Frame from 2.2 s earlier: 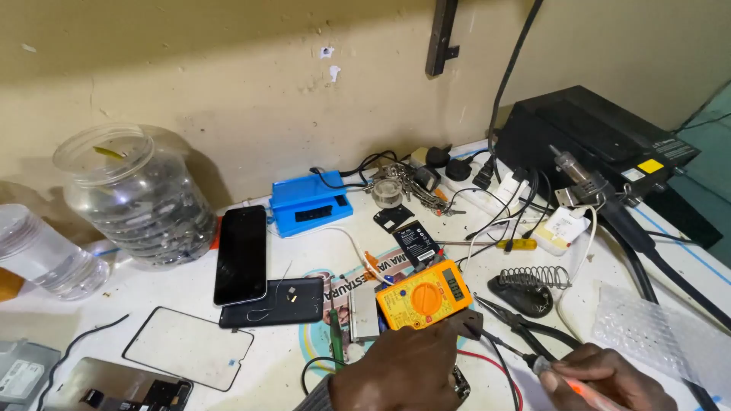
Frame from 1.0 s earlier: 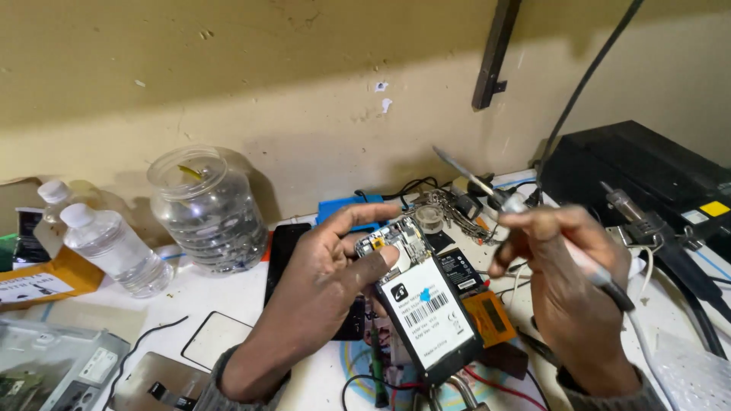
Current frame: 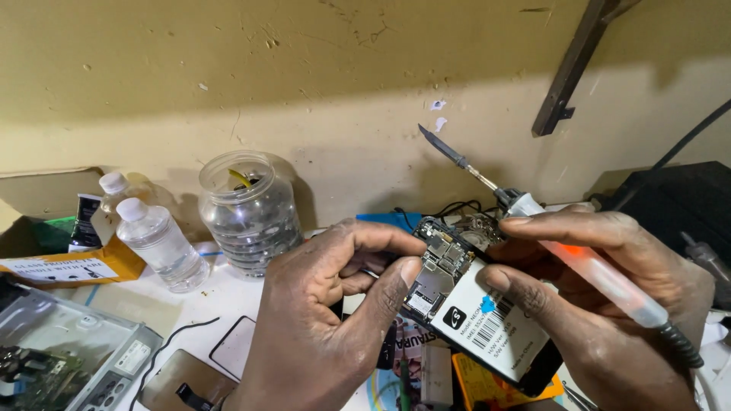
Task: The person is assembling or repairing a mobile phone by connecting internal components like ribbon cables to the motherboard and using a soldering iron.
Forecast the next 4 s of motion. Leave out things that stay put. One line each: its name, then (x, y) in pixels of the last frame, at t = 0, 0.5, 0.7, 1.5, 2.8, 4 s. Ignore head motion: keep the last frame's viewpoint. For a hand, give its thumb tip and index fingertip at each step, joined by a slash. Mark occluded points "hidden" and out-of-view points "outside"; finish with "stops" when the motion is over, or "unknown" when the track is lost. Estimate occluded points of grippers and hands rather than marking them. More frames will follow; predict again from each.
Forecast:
soldering iron with translucent handle: (524, 208) (519, 216) (518, 218) (522, 214) (515, 215) (487, 231)
opened phone with exposed motherboard and white label: (480, 306) (474, 320) (472, 325) (478, 319) (468, 311) (461, 304)
left hand: (413, 264)/(420, 250) (405, 272)/(413, 268) (395, 263)/(404, 254) (382, 292)/(435, 271) (414, 266)/(402, 241) (431, 267)/(439, 251)
right hand: (486, 277)/(513, 226) (483, 289)/(506, 236) (485, 289)/(510, 236) (484, 287)/(507, 231) (487, 272)/(487, 230) (472, 276)/(471, 237)

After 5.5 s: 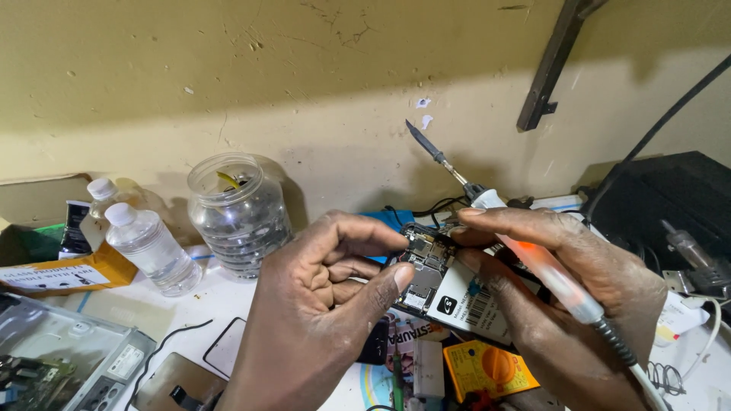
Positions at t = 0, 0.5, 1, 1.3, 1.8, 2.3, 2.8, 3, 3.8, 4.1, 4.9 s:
soldering iron with translucent handle: (488, 202) (477, 209) (471, 212) (471, 211) (476, 209) (481, 208) (482, 207) (478, 209) (485, 203) (476, 198) (483, 203)
opened phone with exposed motherboard and white label: (459, 289) (448, 292) (447, 297) (446, 296) (448, 292) (453, 290) (452, 289) (450, 289) (456, 284) (460, 295) (458, 304)
left hand: (409, 269)/(404, 252) (383, 270)/(403, 269) (388, 271)/(377, 236) (388, 268)/(387, 263) (394, 273)/(394, 271) (395, 271)/(399, 265) (399, 267)/(391, 253) (395, 269)/(400, 237) (395, 258)/(409, 243) (399, 248)/(413, 242) (404, 262)/(412, 256)
right hand: (480, 255)/(463, 211) (471, 256)/(452, 221) (467, 256)/(447, 227) (465, 257)/(449, 225) (466, 256)/(451, 221) (472, 256)/(459, 221) (472, 254)/(459, 218) (469, 253)/(458, 220) (469, 250)/(463, 209) (461, 253)/(461, 208) (459, 262)/(469, 213)

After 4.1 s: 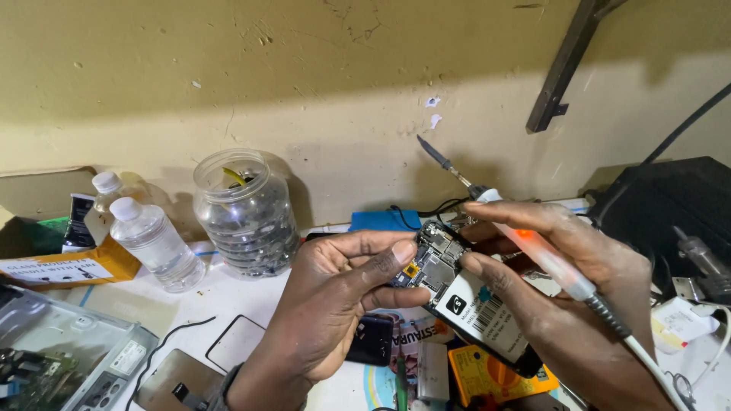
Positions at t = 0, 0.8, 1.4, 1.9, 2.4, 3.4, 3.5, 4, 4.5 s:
soldering iron with translucent handle: (489, 199) (495, 204) (497, 204) (517, 199) (599, 306) (628, 343) (631, 343) (626, 344) (670, 304)
left hand: (408, 248)/(421, 242) (414, 263)/(422, 257) (414, 265)/(426, 259) (408, 256)/(419, 245) (390, 246)/(399, 230) (392, 265)/(395, 253) stops
right hand: (472, 254)/(473, 209) (469, 263)/(481, 214) (471, 260)/(483, 214) (534, 235)/(522, 190) (618, 308)/(609, 333) (621, 384)/(651, 372) (622, 382)/(652, 371) (618, 386)/(647, 374) (654, 325)/(674, 322)

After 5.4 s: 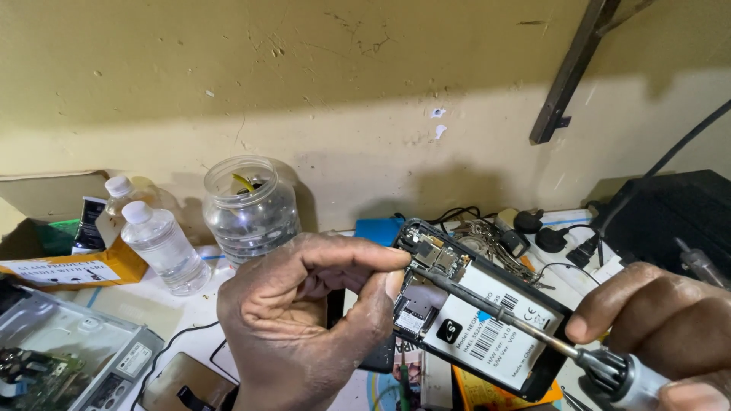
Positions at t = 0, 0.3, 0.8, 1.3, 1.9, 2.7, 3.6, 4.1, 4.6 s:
soldering iron with translucent handle: (640, 384) (642, 382) (641, 384) (633, 395) (647, 396) (636, 397) (679, 303) (563, 233) (577, 220)
opened phone with exposed motherboard and white label: (476, 313) (476, 311) (477, 313) (482, 303) (485, 303) (484, 306) (491, 311) (502, 319) (503, 292)
left hand: (390, 270)/(389, 257) (391, 271)/(390, 256) (394, 272)/(395, 256) (394, 268)/(392, 253) (391, 266)/(390, 252) (390, 268)/(389, 255) (392, 271)/(390, 259) (421, 287)/(402, 233) (425, 264)/(421, 250)
right hand: (688, 382)/(656, 391) (677, 378)/(652, 387) (676, 387)/(654, 384) (628, 407)/(641, 408) (637, 408)/outside outside (686, 285)/(612, 295) (527, 294)/(570, 238) (534, 266)/(566, 218)

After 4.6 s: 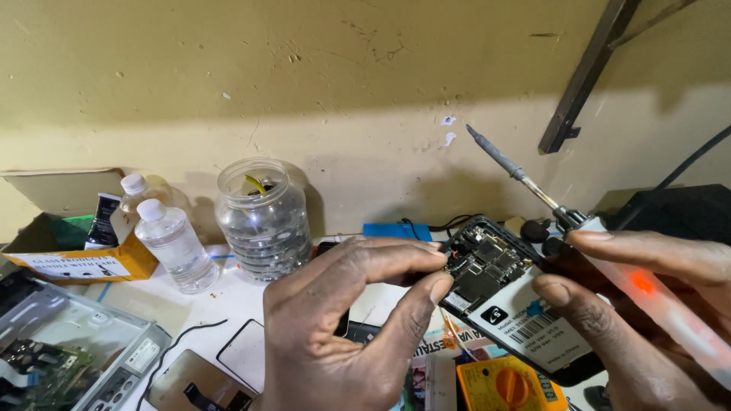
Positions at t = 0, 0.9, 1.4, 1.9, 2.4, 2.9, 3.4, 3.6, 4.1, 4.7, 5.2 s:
soldering iron with translucent handle: (591, 231) (552, 250) (548, 240) (533, 244) (529, 242) (534, 238) (529, 239) (528, 237) (552, 221) (506, 254) (501, 243)
opened phone with exposed motherboard and white label: (517, 299) (505, 300) (499, 300) (487, 302) (487, 305) (491, 305) (499, 317) (498, 313) (504, 303) (480, 298) (466, 297)
left hand: (443, 269)/(439, 255) (423, 263)/(420, 256) (421, 263)/(424, 254) (388, 282)/(429, 258) (418, 272)/(410, 242) (424, 268)/(413, 243) (441, 289)/(462, 236) (439, 287)/(465, 238) (437, 278)/(455, 234) (446, 285)/(455, 234) (445, 303)/(455, 228)
right hand: (546, 274)/(580, 228) (501, 283)/(531, 254) (502, 278)/(536, 244) (497, 286)/(519, 242) (494, 284)/(519, 250) (508, 283)/(530, 243) (506, 285)/(527, 245) (505, 283)/(527, 244) (510, 277)/(540, 222) (481, 299)/(496, 255) (485, 306)/(475, 245)

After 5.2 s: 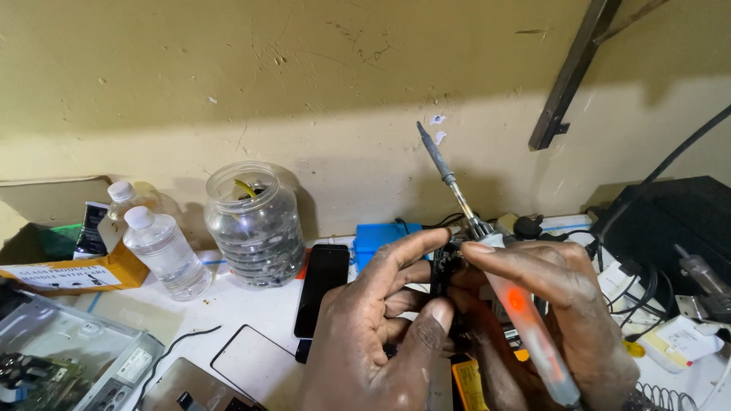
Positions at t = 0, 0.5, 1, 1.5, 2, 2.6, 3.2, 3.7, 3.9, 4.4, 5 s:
soldering iron with translucent handle: (490, 243) (483, 239) (492, 249) (528, 235) (519, 241) (523, 224) (520, 223) (517, 221) (517, 224) (525, 225) (526, 226)
opened phone with exposed motherboard and white label: (457, 299) (450, 293) (451, 283) (486, 291) (481, 293) (494, 301) (492, 304) (493, 299) (492, 300) (499, 304) (500, 305)
left hand: (434, 306)/(445, 229) (438, 316)/(452, 237) (442, 300)/(451, 239) (437, 282)/(437, 235) (435, 274)/(441, 239) (445, 277)/(453, 241) (442, 287)/(453, 243) (440, 280)/(449, 239) (440, 284)/(452, 241) (445, 278)/(455, 241) (446, 288)/(455, 244)
right hand: (476, 307)/(464, 246) (461, 294)/(461, 235) (457, 288)/(474, 254) (496, 288)/(521, 243) (482, 307)/(495, 248) (463, 277)/(515, 232) (456, 286)/(515, 232) (467, 279)/(509, 233) (461, 281)/(511, 234) (474, 275)/(518, 233) (470, 277)/(517, 235)

